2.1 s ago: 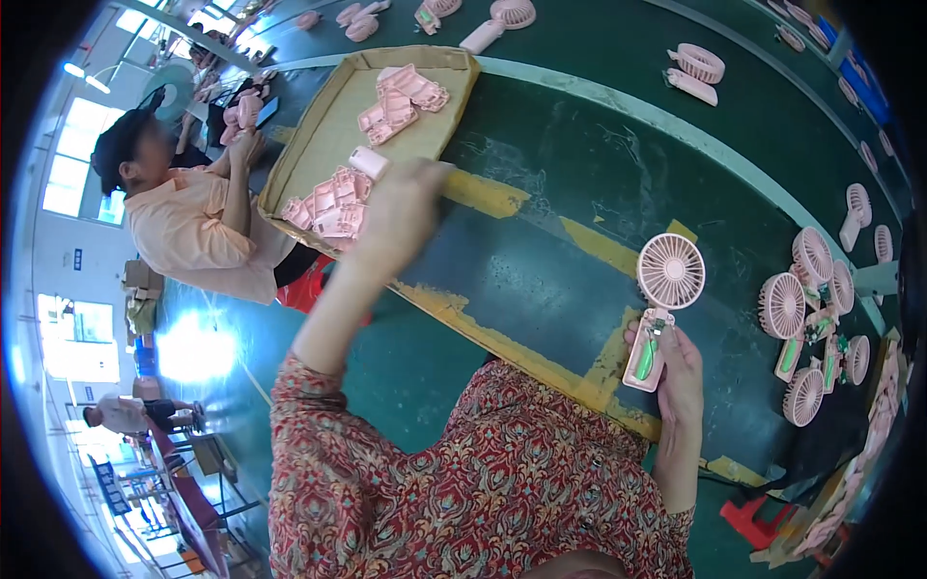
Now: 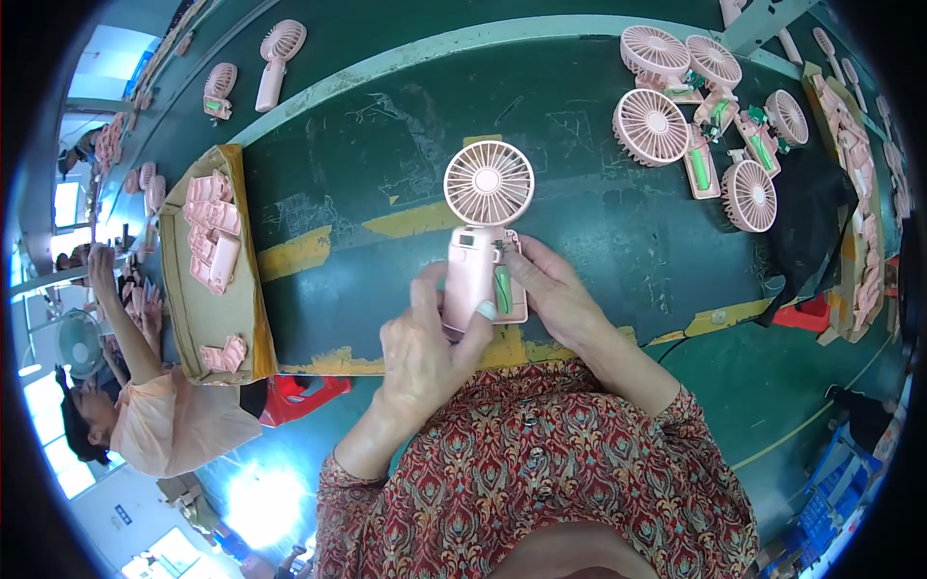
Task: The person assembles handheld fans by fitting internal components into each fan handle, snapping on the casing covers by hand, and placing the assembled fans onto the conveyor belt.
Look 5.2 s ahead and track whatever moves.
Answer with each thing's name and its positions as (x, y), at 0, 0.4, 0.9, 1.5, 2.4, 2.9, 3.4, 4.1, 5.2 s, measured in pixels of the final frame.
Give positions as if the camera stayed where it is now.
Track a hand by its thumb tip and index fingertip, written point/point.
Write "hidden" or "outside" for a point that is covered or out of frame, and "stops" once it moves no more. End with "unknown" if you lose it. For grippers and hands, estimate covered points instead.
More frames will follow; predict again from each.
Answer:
pink handheld fan: (490, 220) (491, 223) (485, 226) (494, 234) (528, 219) outside outside stops
pink handle cover: (468, 278) (492, 280) (492, 282) (494, 285) (511, 278) (413, 13) outside stops
pink handheld fan: (219, 90) (219, 90) (219, 90) (219, 90) (219, 90) (219, 90) (219, 90) (375, 88) (516, 190)
left hand: (479, 310)/(439, 268) (499, 317)/(460, 260) (506, 321)/(465, 266) (513, 308)/(473, 268) (528, 296)/(521, 279) (437, 39)/(418, 16) (334, 33)/(294, 32) (368, 120)/(346, 90) (473, 211)/(482, 134)
right hand: (511, 251)/(493, 238) (508, 289)/(486, 241) (505, 297)/(482, 241) (513, 263)/(496, 241) (522, 252)/(512, 221) (505, 184)/(499, 168) (503, 190)/(496, 177) (508, 181)/(505, 160) (545, 286)/(565, 256)

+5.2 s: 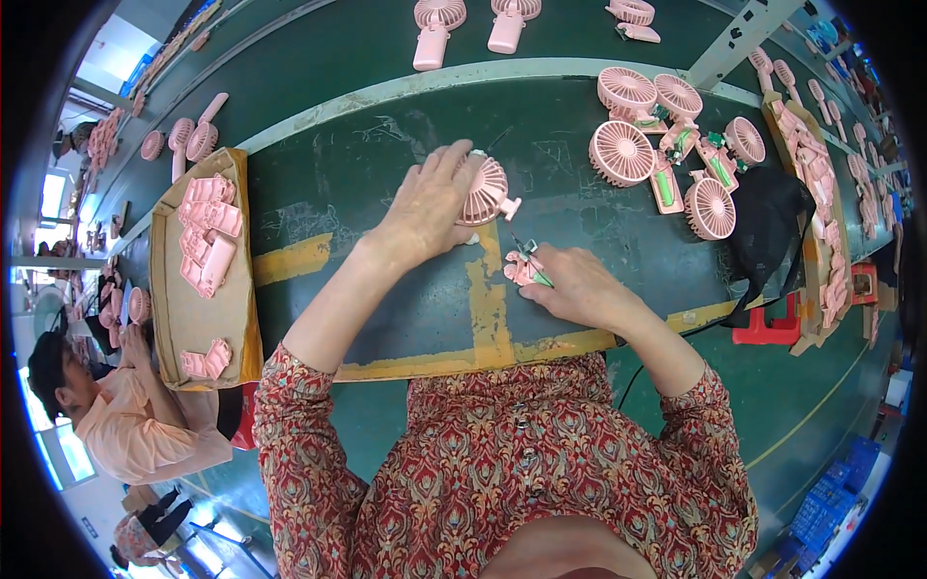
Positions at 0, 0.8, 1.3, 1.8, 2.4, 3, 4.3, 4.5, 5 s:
pink handheld fan: (497, 217) (501, 224) (504, 239) (506, 226) (502, 228) (502, 228) (499, 227) (494, 228) (477, 228)
left hand: (465, 225)/(478, 156) (462, 208)/(443, 153) (483, 214)/(463, 171) (508, 277)/(500, 241) (495, 284)/(497, 266) (485, 270)/(482, 266) (490, 290)/(506, 259) (489, 292)/(506, 260) (494, 279)/(505, 235)
right hand: (529, 293)/(546, 267) (537, 255)/(527, 266) (515, 282)/(501, 283) (518, 259)/(503, 264) (511, 258)/(495, 265) (531, 240)/(501, 255) (511, 281)/(496, 265) (510, 282)/(499, 266) (520, 254)/(503, 257)

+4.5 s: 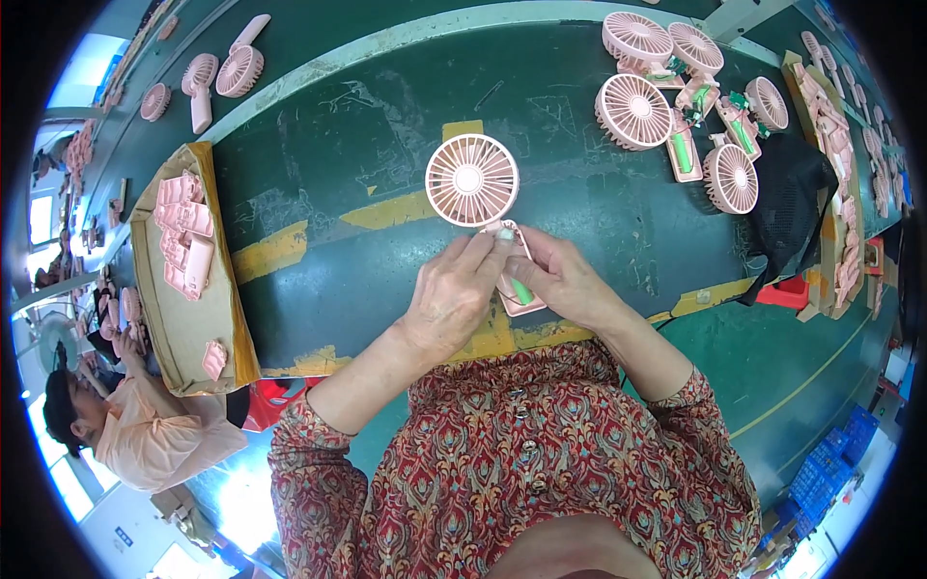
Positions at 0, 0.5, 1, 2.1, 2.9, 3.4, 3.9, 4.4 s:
pink handheld fan: (485, 217) (491, 209) (499, 211) (483, 210) (473, 219) (476, 221) (524, 206) (540, 210)
pink handle cover: (197, 263) (197, 263) hidden (433, 263) (479, 272) (483, 272) (504, 269) (515, 270)
left hand: (486, 275)/(503, 239) (491, 261)/(501, 213) (212, 215)/(211, 198) (445, 291)/(411, 260) (494, 302)/(449, 250) (504, 308)/(457, 251) (512, 289)/(493, 274) (521, 293)/(499, 268)
right hand: (509, 262)/(496, 242) (519, 229)/(501, 230) (522, 228)/(500, 229) (497, 234)/(479, 230) (495, 279)/(466, 223) (478, 265)/(467, 235) (524, 250)/(502, 215) (527, 253)/(508, 217)

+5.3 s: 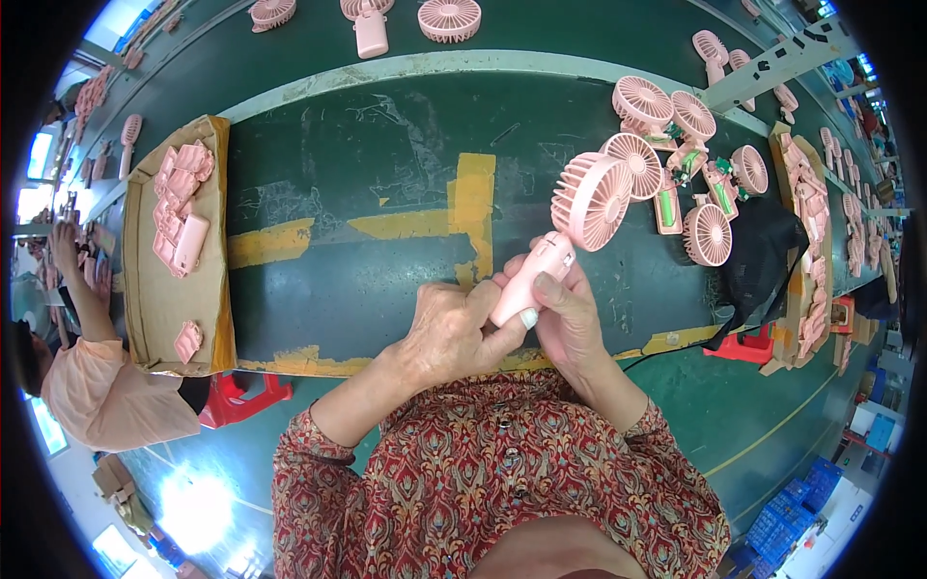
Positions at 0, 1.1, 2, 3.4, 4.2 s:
pink handheld fan: (569, 234) (361, 43) (338, 9) stops
pink handle cover: (533, 279) (338, 77) (337, 33) stops
pink handheld fan: (449, 17) (449, 17) (516, 17) (414, 255) (426, 256)
left hand: (524, 317)/(497, 310) (332, 107)/(325, 96) (533, 51)/(514, 9) (404, 289)/(386, 241) (383, 233)/(391, 170)
right hand: (544, 282)/(536, 241) (482, 214)/(475, 205) (474, 220)/(465, 213) (479, 213)/(464, 184) (481, 237)/(463, 258)

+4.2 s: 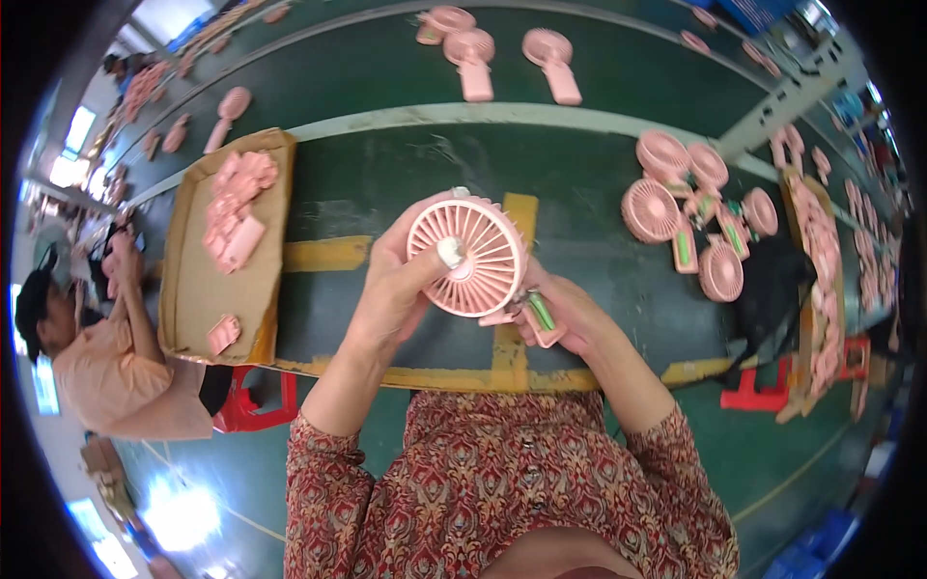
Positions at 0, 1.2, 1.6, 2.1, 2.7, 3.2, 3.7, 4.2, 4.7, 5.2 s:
pink handheld fan: (485, 269) (513, 277) (527, 269) stops
right hand: (526, 266)/(507, 285) (515, 316)/(503, 318) (527, 308)/(520, 304) (535, 291)/(517, 296) (547, 281)/(517, 292) (543, 278)/(517, 290) (540, 285)/(517, 294) (528, 310)/(513, 300) (535, 296)/(515, 295) (539, 292)/(517, 293)

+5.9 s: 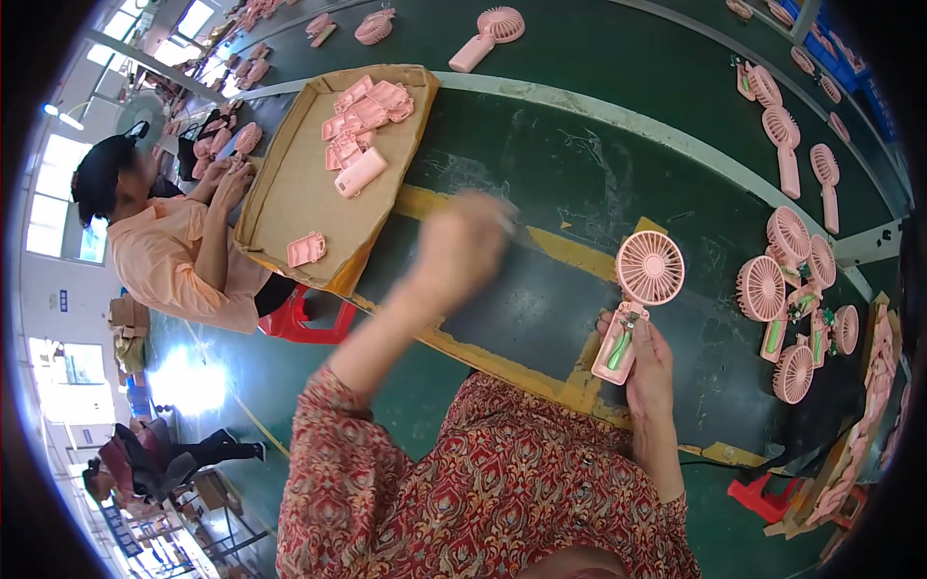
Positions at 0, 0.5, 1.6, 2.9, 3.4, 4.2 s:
pink handheld fan: (639, 297) (627, 291) (627, 294) (621, 295) (648, 301) (665, 232)
pink handle cover: (361, 172) hidden (597, 314) (609, 338) (619, 342) (625, 252)
left hand: (490, 234)/(498, 220) (359, 136)/(354, 125) (582, 344)/(571, 298) (596, 374)/(591, 314) (616, 356)/(599, 351) (618, 249)/(622, 261)
right hand: (641, 318)/(620, 309) (633, 310)/(609, 301) (637, 318)/(616, 303) (618, 343)/(616, 301) (641, 333)/(632, 301) (652, 293)/(642, 275)

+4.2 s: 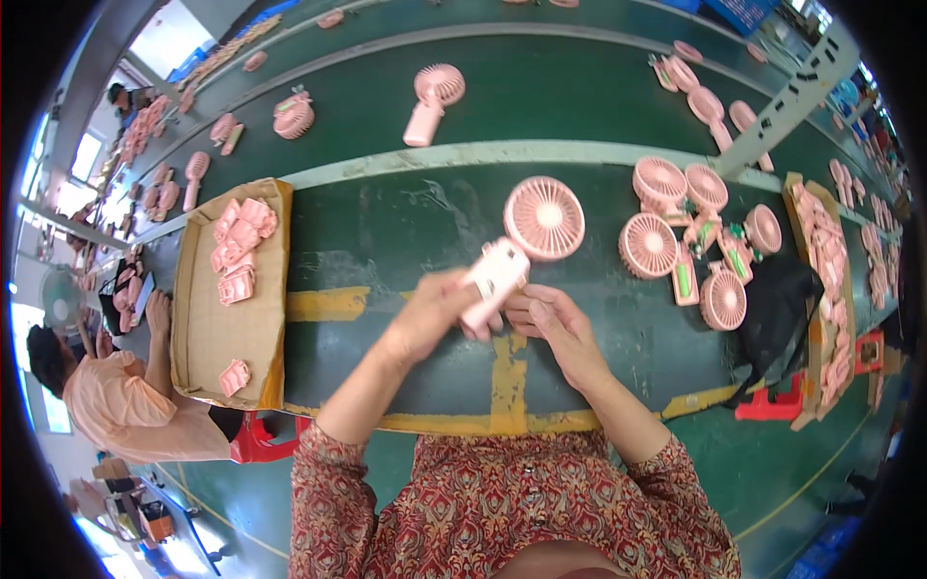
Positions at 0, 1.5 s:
pink handheld fan: (526, 246) (474, 93)
pink handle cover: (494, 281) (468, 118)
pink handheld fan: (294, 114) (328, 111)
left hand: (482, 283)/(494, 290) (319, 113)/(315, 110)

